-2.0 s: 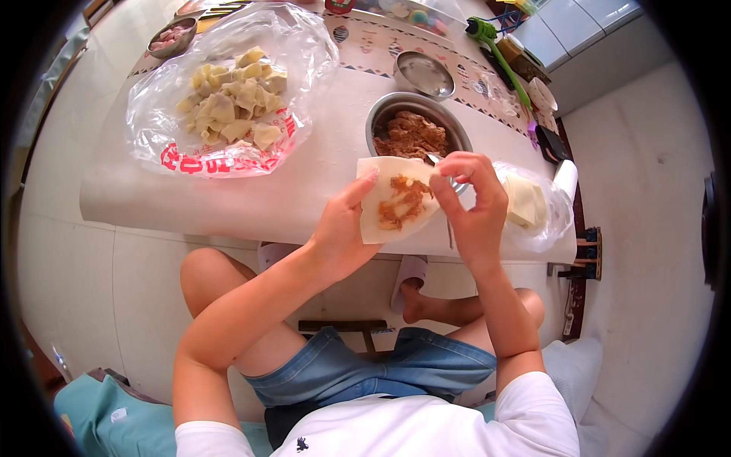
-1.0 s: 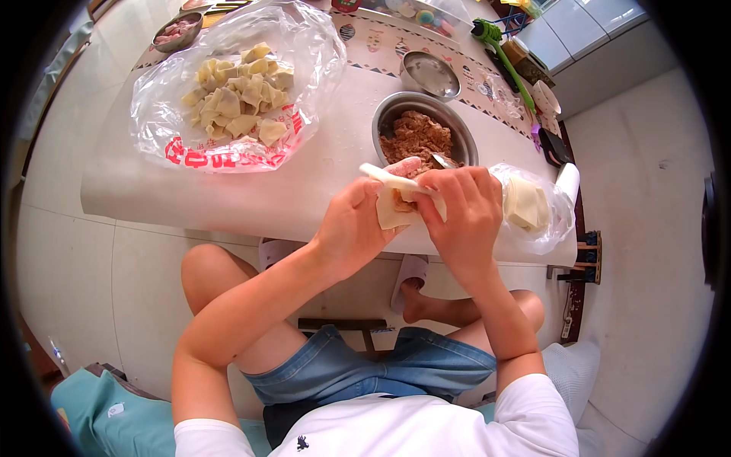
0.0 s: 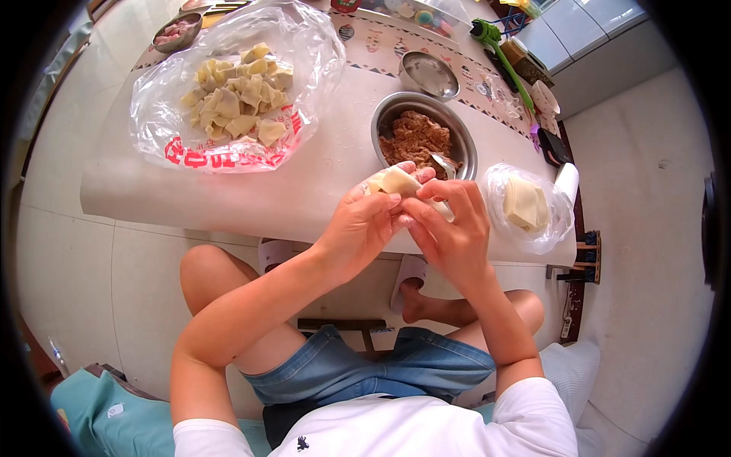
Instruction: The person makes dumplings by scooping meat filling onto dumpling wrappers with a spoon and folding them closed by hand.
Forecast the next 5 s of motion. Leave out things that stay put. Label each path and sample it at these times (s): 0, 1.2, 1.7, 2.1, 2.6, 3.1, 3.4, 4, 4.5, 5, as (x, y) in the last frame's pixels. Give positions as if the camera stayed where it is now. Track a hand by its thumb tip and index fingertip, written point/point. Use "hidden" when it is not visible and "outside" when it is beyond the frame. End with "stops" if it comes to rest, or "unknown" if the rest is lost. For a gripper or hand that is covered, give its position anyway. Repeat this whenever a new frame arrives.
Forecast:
dumpling wrapper with filling: (397, 184) (421, 182) (403, 152) (381, 134) (403, 152) (411, 168) (411, 177) (323, 91) hidden hidden
left hand: (397, 191)/(415, 166) (413, 200)/(419, 174) (393, 178)/(391, 127) (374, 157)/(370, 111) (397, 177)/(401, 125) (400, 188)/(413, 146) (408, 188)/(407, 136) (322, 102)/(362, 87) (445, 197)/(461, 190) (439, 192)/(454, 187)
right hand: (413, 217)/(416, 199) (419, 226)/(426, 215) (447, 95)/(427, 109) (432, 75)/(436, 71) (421, 166)/(417, 163) (427, 161)/(439, 139) (429, 180)/(430, 167) (515, 200)/(509, 132) (533, 208)/(534, 204) (523, 209)/(526, 207)

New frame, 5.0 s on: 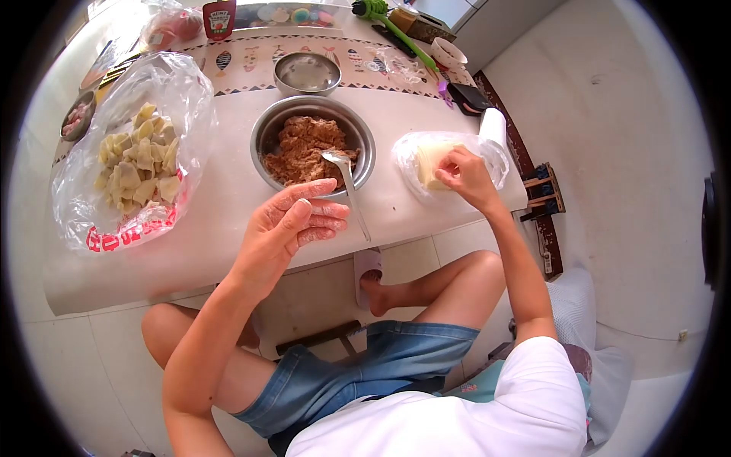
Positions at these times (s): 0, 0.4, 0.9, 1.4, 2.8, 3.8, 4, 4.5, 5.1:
metal spoon: (348, 183) (348, 183) (348, 183) (348, 183) (302, 216) (349, 157) (325, 171) (325, 178) (302, 176)
dumpling wrapper with filling: (436, 163) (444, 161) (405, 168) (230, 197) (245, 199) (258, 198) (260, 199) (255, 200) (256, 194)
left hand: (305, 198)/(330, 184) (298, 196)/(326, 184) (285, 188)/(349, 192) (230, 201)/(246, 184) (204, 190)/(249, 161) (214, 187)/(257, 165) (221, 187)/(263, 164) (225, 186)/(261, 159) (216, 182)/(256, 158)
right hand: (440, 172)/(444, 169) (456, 153)/(455, 155) (440, 129)/(419, 128) (373, 213)/(350, 194) (347, 266)/(329, 251) (426, 164)/(387, 153) (390, 176)/(357, 166) (386, 168)/(355, 169) (340, 231)/(323, 221)

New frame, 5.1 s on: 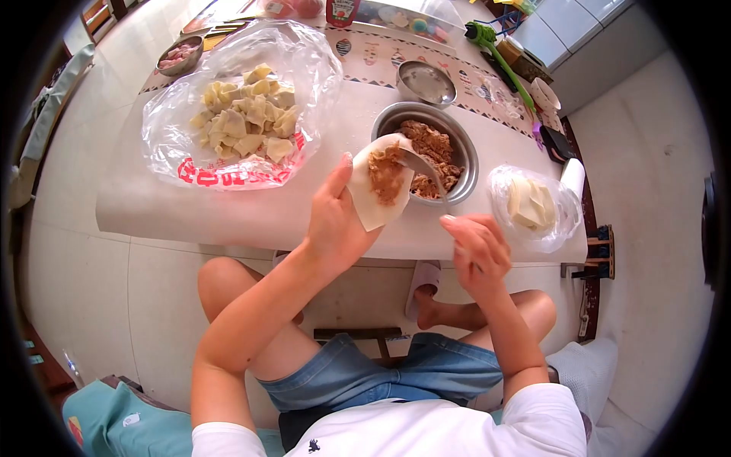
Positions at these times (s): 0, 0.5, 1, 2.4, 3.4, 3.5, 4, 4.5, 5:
metal spoon: (434, 177) (433, 194) stops
dumpling wrapper with filling: (382, 179) (386, 185) (397, 192) (402, 180) (419, 183) (391, 147) (397, 154) (419, 178) (431, 217)
left hand: (349, 156)/(391, 148) (353, 162)/(393, 152) (361, 167)/(410, 161) (408, 193)/(413, 169) (406, 199)/(416, 154) (388, 167)/(388, 133) (385, 173)/(391, 141) (409, 196)/(419, 161) (427, 237)/(445, 208)
right hand: (454, 235)/(449, 221) (420, 260)/(441, 189) (385, 250)/(383, 227) (430, 196)/(442, 194) (446, 146)/(431, 144) (446, 92)/(437, 95) (415, 167)/(417, 130) (435, 168)/(436, 153) (434, 210)/(428, 189)

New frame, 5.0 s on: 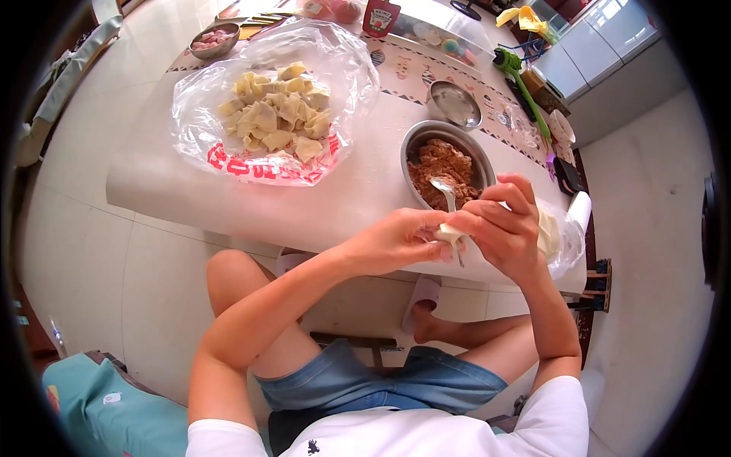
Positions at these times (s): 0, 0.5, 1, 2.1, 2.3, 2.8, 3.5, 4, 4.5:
metal spoon: (451, 202) (451, 202) (451, 202) (451, 202) (451, 202) (449, 177) (433, 213) (477, 214) (478, 197)
dumpling wrapper with filling: (449, 234) (258, 145) stops
dumpling wrapper with filling: hidden hidden (536, 229) (397, 216) (378, 178) (377, 221) (393, 196) (397, 201) (408, 214)
left hand: (451, 253)/(468, 227) (424, 184)/(444, 156) (448, 210)/(462, 190) (421, 199)/(441, 188) (399, 189)/(402, 173) (388, 201)/(400, 193) (375, 170)/(412, 165) (378, 171)/(418, 173) (390, 175)/(435, 191)
right hand: (461, 227)/(460, 207) (557, 234)/(557, 223) (543, 228)/(547, 225) (480, 255)/(486, 233) (463, 236)/(460, 222) (453, 185)/(451, 176) (461, 267)/(462, 243) (505, 241)/(495, 224) (507, 219)/(500, 205)

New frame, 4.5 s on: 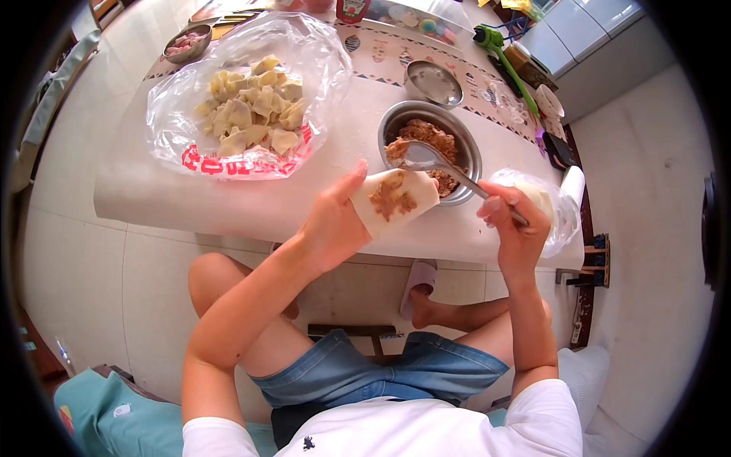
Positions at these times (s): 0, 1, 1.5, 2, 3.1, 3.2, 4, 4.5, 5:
metal spoon: (459, 175) (459, 172) (437, 222) (463, 173) (449, 193) stops
dumpling wrapper with filling: (393, 199) (390, 188) (389, 176) (375, 171) (407, 201) (409, 197) (412, 186) (418, 192) (424, 199)
left hand: (363, 159)/(413, 172) (363, 156)/(412, 156) (362, 158)/(407, 147) (344, 148)/(393, 134) (379, 173)/(429, 166) (382, 176)/(430, 172) (419, 205)/(427, 180) (407, 194)/(423, 195) (412, 205)/(422, 183)
right hand: (491, 197)/(483, 181) (473, 196)/(470, 184) (476, 218)/(462, 218) (469, 203)/(472, 186) (415, 229)/(414, 223) (418, 213)/(424, 202) (442, 197)/(451, 199) (431, 218)/(446, 199) (431, 218)/(439, 203)

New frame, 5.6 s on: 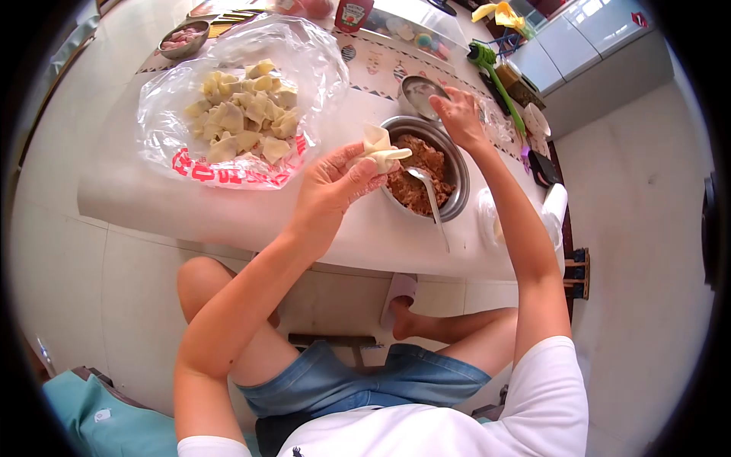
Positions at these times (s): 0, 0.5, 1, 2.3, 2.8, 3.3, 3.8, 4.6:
dumpling wrapper with filling: (383, 151) (402, 172) (407, 186) (257, 141) stops
square dumpling wrapper: hidden hidden hidden (510, 223) (511, 225) (485, 235) (351, 170) (344, 196)
left hand: (373, 161)/(382, 144) (393, 189)/(398, 160) (396, 203)/(404, 165) (389, 159)/(401, 134) (400, 174)/(414, 150) (432, 223)/(460, 226) (353, 181)/(355, 166) (329, 179)/(349, 167)
right hand: (430, 100)/(433, 98) (418, 192)/(421, 173) (427, 180)/(436, 164) (512, 227)/(514, 225) (519, 220)/(517, 220) (528, 207)/(513, 200) (453, 233)/(442, 211) (443, 212)/(436, 202)

